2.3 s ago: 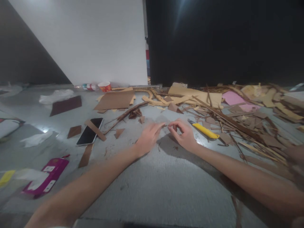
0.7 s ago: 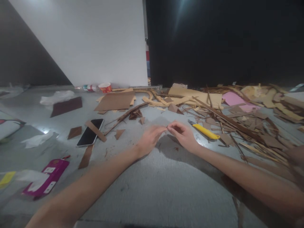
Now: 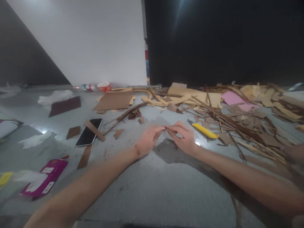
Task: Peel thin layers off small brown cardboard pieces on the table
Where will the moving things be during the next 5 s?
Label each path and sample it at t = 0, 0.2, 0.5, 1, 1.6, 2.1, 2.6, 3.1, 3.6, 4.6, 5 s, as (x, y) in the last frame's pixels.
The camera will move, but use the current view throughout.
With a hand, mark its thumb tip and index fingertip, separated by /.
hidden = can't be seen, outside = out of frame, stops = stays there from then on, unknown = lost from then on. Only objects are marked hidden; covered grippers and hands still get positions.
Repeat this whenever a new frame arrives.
small brown cardboard piece: (166, 127) (166, 127) (166, 128) (166, 127) (166, 127) (166, 128) (166, 129) (166, 128) (165, 129) (164, 129) (147, 125)

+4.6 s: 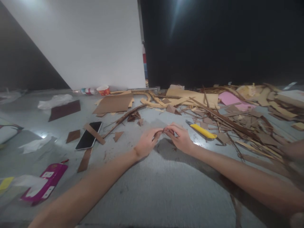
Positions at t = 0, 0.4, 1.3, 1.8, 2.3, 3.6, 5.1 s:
small brown cardboard piece: (163, 130) (147, 127) (147, 122) stops
small brown cardboard piece: (140, 122) (140, 122) (151, 126) (157, 128) (160, 130) (162, 128) (162, 126)
left hand: (161, 133)/(164, 131) (162, 134)/(166, 132) (143, 124)/(144, 124) (161, 127)/(158, 128) (161, 128)/(159, 134) (165, 125)/(161, 128) (166, 127)/(164, 134)
right hand: (165, 132)/(163, 133) (169, 127)/(168, 129) (164, 133)/(161, 126) (164, 137)/(160, 130) (165, 134)/(163, 135) (166, 131)/(163, 132) (166, 126)/(167, 126)

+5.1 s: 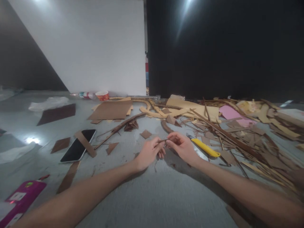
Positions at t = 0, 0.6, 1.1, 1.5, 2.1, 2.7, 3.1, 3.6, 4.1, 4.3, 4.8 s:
left hand: (167, 141)/(164, 148) (165, 140)/(162, 148) (161, 147)/(164, 140) (162, 153)/(167, 146) (161, 152)/(167, 146) (162, 153)/(167, 146) (163, 153)/(168, 146) (162, 151)/(166, 144) (162, 151)/(165, 144) (163, 152)/(167, 149) (163, 153)/(169, 151)
right hand: (166, 141)/(167, 140) (164, 140)/(165, 145) (166, 140)/(166, 144) (165, 141)/(166, 145) (168, 142)/(166, 141) (169, 143)/(164, 143) (172, 146)/(166, 147) (172, 148)/(169, 150) (172, 148)/(169, 148) (171, 147)/(166, 146) (174, 147)/(167, 148)

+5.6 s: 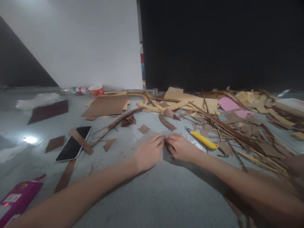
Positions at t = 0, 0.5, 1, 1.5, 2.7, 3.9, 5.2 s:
left hand: (162, 149)/(167, 145) (161, 150)/(165, 144) (161, 151)/(163, 146) (161, 151)/(164, 145) (156, 145)/(165, 140) (158, 147)/(166, 142) (160, 143)/(165, 143)
right hand: (168, 144)/(167, 148) (169, 142)/(165, 143) (169, 141)/(164, 141) (170, 141)/(163, 139) (167, 144)/(165, 143) (166, 138)/(169, 141) (168, 143)/(173, 149)

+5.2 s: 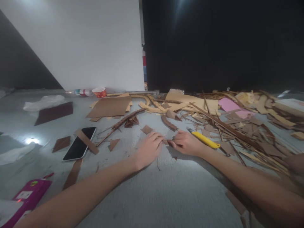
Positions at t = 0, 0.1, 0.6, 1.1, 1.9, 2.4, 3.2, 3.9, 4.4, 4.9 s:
small brown cardboard piece: (166, 142) (166, 142) (165, 141) (165, 140) (164, 138) (163, 137) (163, 137) (162, 137) (166, 138) (167, 138)
left hand: (163, 143)/(167, 142) (164, 143)/(165, 142) (165, 141)/(165, 144) (164, 138)/(163, 145) (165, 139)/(162, 147) (165, 139)/(162, 147) (166, 139)/(162, 147) (163, 138)/(161, 145) (160, 141)/(165, 135) (161, 147)/(168, 142)
right hand: (170, 143)/(176, 149) (170, 143)/(175, 149) (167, 141)/(170, 145) (166, 139)/(167, 144) (166, 138)/(167, 140) (165, 138)/(168, 142) (165, 137)/(167, 141) (166, 138)/(167, 142) (170, 140)/(171, 143) (172, 142)/(170, 144)

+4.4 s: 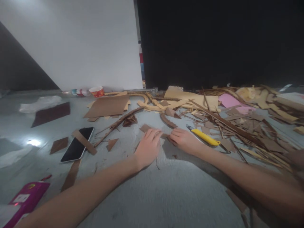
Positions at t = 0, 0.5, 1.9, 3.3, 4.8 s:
left hand: (159, 140)/(164, 134) (160, 146)/(167, 141) (160, 147)/(168, 142) (160, 148)/(169, 144) (155, 146)/(168, 142)

